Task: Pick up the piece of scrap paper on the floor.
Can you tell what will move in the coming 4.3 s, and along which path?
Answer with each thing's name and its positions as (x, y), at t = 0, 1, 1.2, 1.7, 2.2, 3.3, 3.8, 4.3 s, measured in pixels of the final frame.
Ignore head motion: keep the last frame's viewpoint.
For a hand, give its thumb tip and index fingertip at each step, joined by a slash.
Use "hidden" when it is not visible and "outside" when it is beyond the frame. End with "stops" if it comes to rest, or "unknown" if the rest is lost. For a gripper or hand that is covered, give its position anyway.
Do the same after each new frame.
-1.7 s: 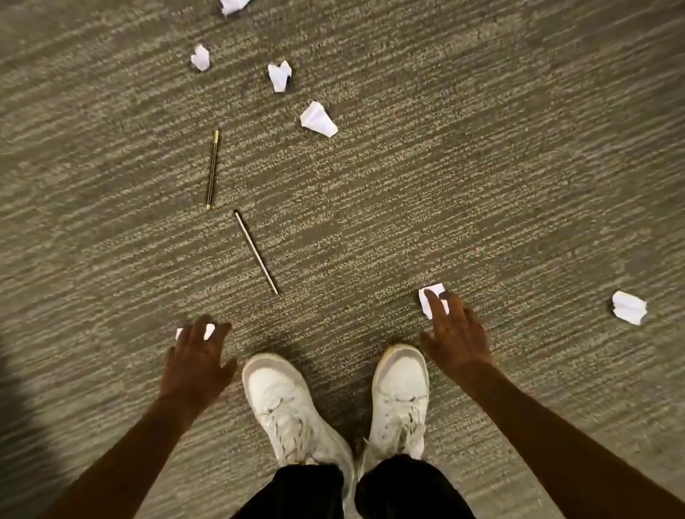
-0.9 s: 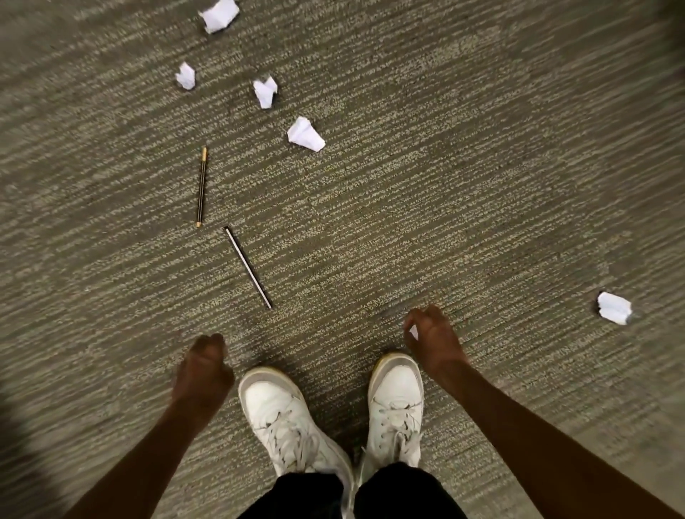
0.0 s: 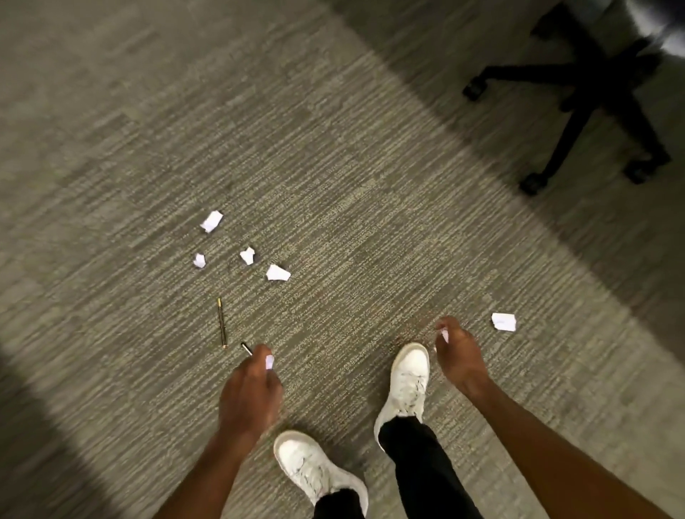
crumpled white paper scrap: (269, 362) (325, 311) (327, 309) (335, 307) (280, 313) (201, 253) (199, 272) hidden
crumpled white paper scrap: (503, 321) (503, 321) (502, 320) (474, 317) (387, 250) (284, 239) hidden hidden
crumpled white paper scrap: (277, 273) (277, 273) (277, 273) (277, 273) (277, 273) (277, 273) (277, 273) (256, 250)
left hand: (271, 368)/(269, 349) (341, 318)/(332, 313) (343, 314)/(332, 313) (347, 310)/(337, 304) (291, 305)/(275, 301) (206, 247)/(202, 253) (207, 264)/(193, 269) (208, 248)/(189, 250)
right hand: (443, 337)/(434, 329) (495, 332)/(503, 319) (496, 327)/(504, 320) (483, 309)/(482, 308) (364, 246)/(383, 247) (272, 249)/(275, 237) (271, 276)/(263, 258) (253, 257)/(245, 240)

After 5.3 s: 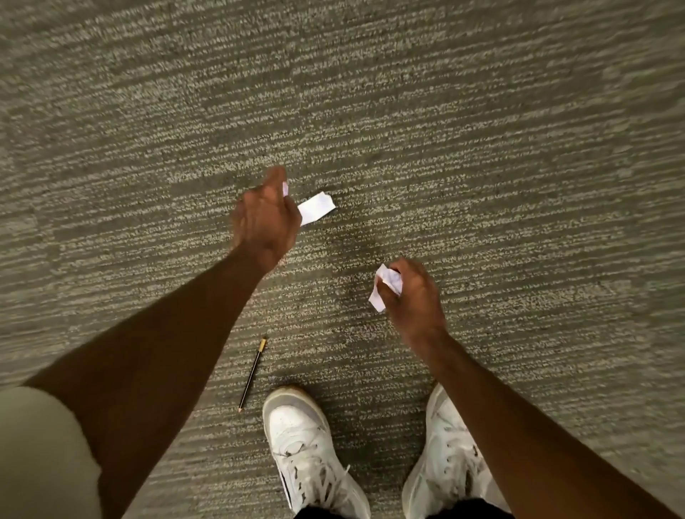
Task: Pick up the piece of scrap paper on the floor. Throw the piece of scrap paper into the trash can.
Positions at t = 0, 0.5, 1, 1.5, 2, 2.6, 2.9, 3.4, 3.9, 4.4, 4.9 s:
crumpled white paper scrap: (385, 286) (415, 295) (641, 345) hidden hidden hidden hidden hidden hidden hidden hidden
oblong white paper scrap: (316, 208) (322, 215) (431, 250) hidden hidden hidden hidden hidden hidden hidden hidden
left hand: (282, 193)/(281, 180) (325, 224)/(314, 217) (464, 297)/(438, 314) unknown
right hand: (381, 281)/(388, 270) (410, 285)/(419, 274) (640, 316)/(632, 281) unknown

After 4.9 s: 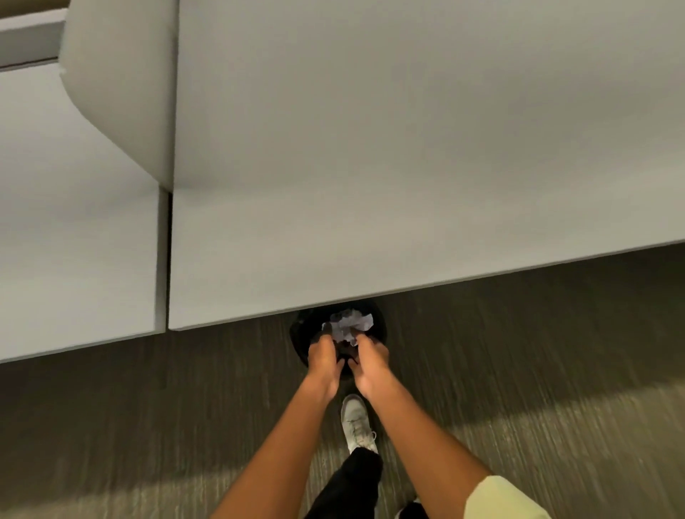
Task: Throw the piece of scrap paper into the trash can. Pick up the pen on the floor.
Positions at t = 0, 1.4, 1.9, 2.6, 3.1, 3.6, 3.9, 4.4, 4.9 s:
left hand: (332, 334)/(346, 330) outside outside outside outside outside outside outside outside
right hand: (351, 338)/(353, 335) outside outside outside outside outside outside outside outside

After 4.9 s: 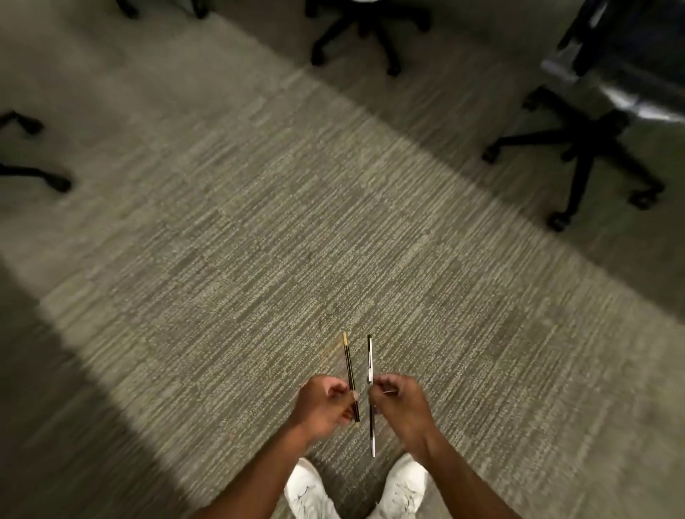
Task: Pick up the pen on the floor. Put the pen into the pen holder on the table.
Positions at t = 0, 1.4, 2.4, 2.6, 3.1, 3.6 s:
black pen with gold ends: (350, 376) outside hidden hidden hidden hidden
silver pen: (371, 396) outside hidden hidden hidden hidden
right hand: (373, 392)/(365, 394) outside unknown

